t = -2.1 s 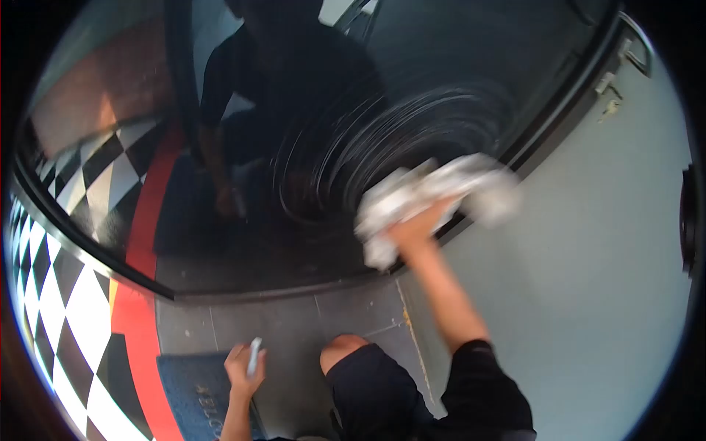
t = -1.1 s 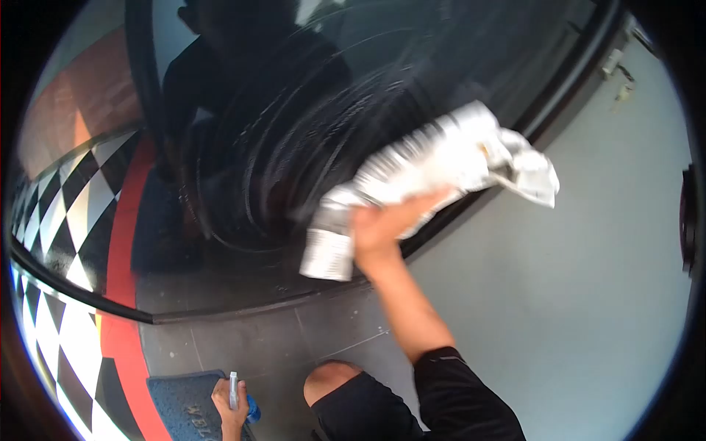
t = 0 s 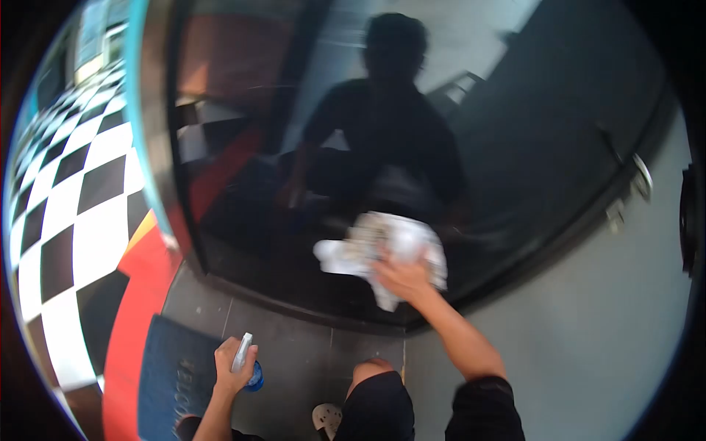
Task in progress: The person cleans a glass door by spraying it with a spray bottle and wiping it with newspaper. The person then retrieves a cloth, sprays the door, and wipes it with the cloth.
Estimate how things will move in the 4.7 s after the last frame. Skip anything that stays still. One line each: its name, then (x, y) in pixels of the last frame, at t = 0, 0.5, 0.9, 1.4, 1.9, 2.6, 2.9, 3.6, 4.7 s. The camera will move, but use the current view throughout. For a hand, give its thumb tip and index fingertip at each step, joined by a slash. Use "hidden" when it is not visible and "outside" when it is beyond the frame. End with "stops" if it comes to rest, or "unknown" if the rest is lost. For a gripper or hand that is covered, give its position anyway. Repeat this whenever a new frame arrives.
crumpled newspaper: (388, 249) (245, 213) (244, 89) (257, 182) (238, 227) (304, 278) (349, 162) (235, 249) (353, 244)
blue spray bottle: (249, 367) (228, 365) (220, 369) (227, 406) (222, 413) (237, 401) (249, 402) (237, 426) (274, 409)
left hand: (255, 348)/(247, 356) (242, 357)/(233, 359) (234, 358)/(225, 357) (242, 395)/(224, 393) (238, 402)/(223, 403) (244, 395)/(237, 402) (263, 394)/(250, 395) (261, 419)/(240, 415) (285, 410)/(266, 413)
right hand: (378, 271)/(380, 256) (250, 240)/(242, 227) (211, 53)/(217, 21) (241, 179)/(237, 161) (229, 240)/(217, 223) (306, 279)/(294, 267) (313, 155)/(327, 136) (240, 252)/(230, 238) (352, 253)/(358, 242)

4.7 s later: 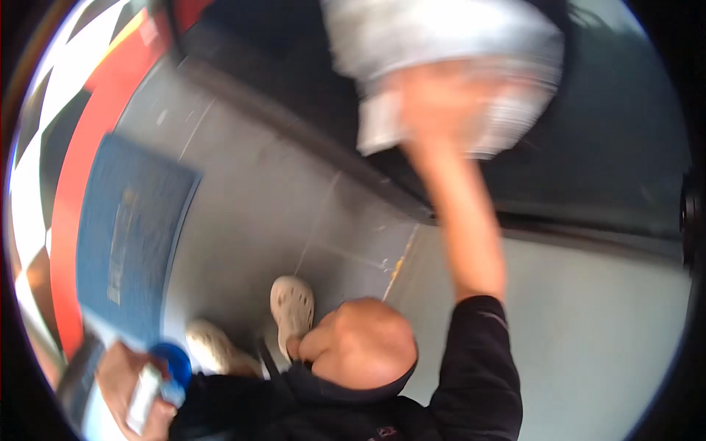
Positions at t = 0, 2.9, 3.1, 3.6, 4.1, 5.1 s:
crumpled newspaper: (447, 61) hidden hidden (329, 341) (334, 406) outside
blue spray bottle: (161, 380) hidden outside hidden hidden hidden

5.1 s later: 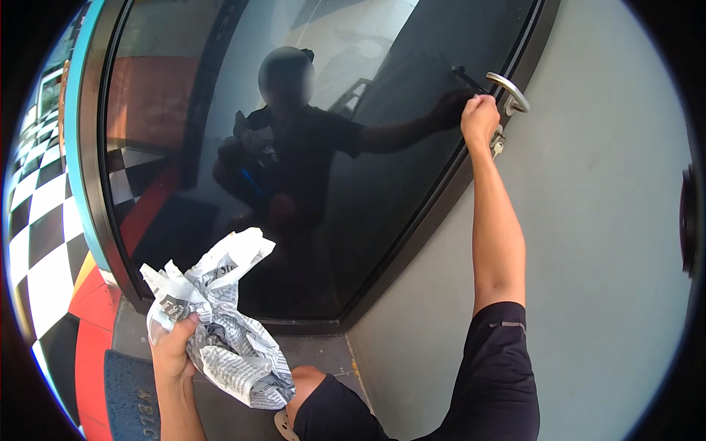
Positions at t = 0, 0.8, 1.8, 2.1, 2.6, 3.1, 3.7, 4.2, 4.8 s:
left hand: (192, 317)/(184, 283) (186, 310)/(180, 283) (197, 319)/(193, 292) (198, 321)/(195, 295) (201, 319)/(199, 293) (200, 324)/(198, 295) (203, 328)/(201, 299) (201, 329)/(198, 300) (205, 324)/(200, 296)
right hand: (477, 95)/(481, 99) (403, 288)/(403, 289) (402, 285)/(402, 291) (396, 276)/(394, 283) (380, 322)/(378, 322) (381, 320)/(377, 320) (372, 318)/(371, 322) (375, 308)/(373, 306) (373, 304)/(372, 307)

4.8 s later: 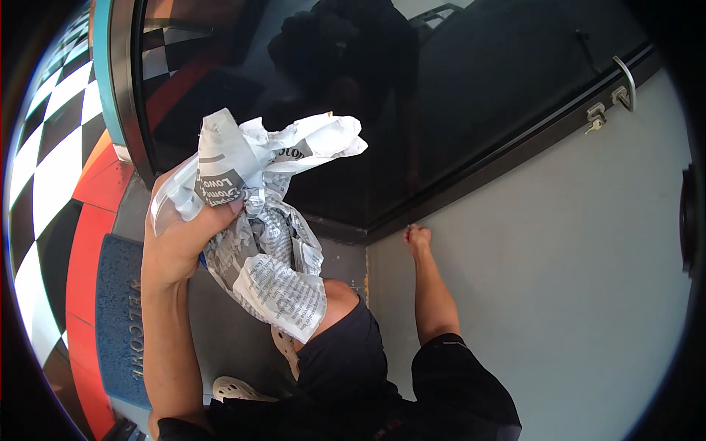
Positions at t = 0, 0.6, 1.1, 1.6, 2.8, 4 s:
crumpled newspaper: (263, 216) (263, 216) (291, 257) (558, 80) (372, 80) (385, 106)
blue spray bottle: (181, 205) (183, 209) (238, 235) (306, 276) (144, 231) (185, 303)
left hand: (236, 208)/(237, 165) (239, 209)/(246, 165) (291, 230)/(293, 206) (312, 231)/(314, 210) (154, 197)/(153, 182) (193, 288)/(190, 287)
right hand: (410, 225)/(407, 227) (400, 248)/(401, 240) (284, 274)/(293, 192) (557, 90)/(574, 72) (354, 98)/(350, 64) (375, 115)/(375, 90)

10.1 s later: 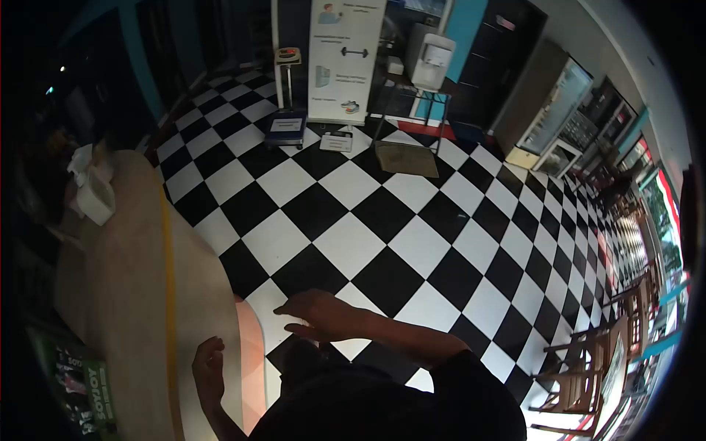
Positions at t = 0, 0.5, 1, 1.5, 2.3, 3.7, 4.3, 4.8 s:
left hand: (220, 349)/(216, 339) (198, 140)/(201, 138) (183, 100)/(181, 101) (208, 78)/(210, 81) (237, 47)/(233, 52) (294, 23)/(295, 24) (305, 23)/(306, 24) (318, 23)/(318, 24)
right hand: (291, 326)/(280, 308) (274, 151)/(275, 148) (204, 79)/(201, 80) (224, 58)/(225, 58) (250, 50)/(253, 50) (295, 24)/(296, 24) (302, 20)/(304, 21) (315, 23)/(316, 24)

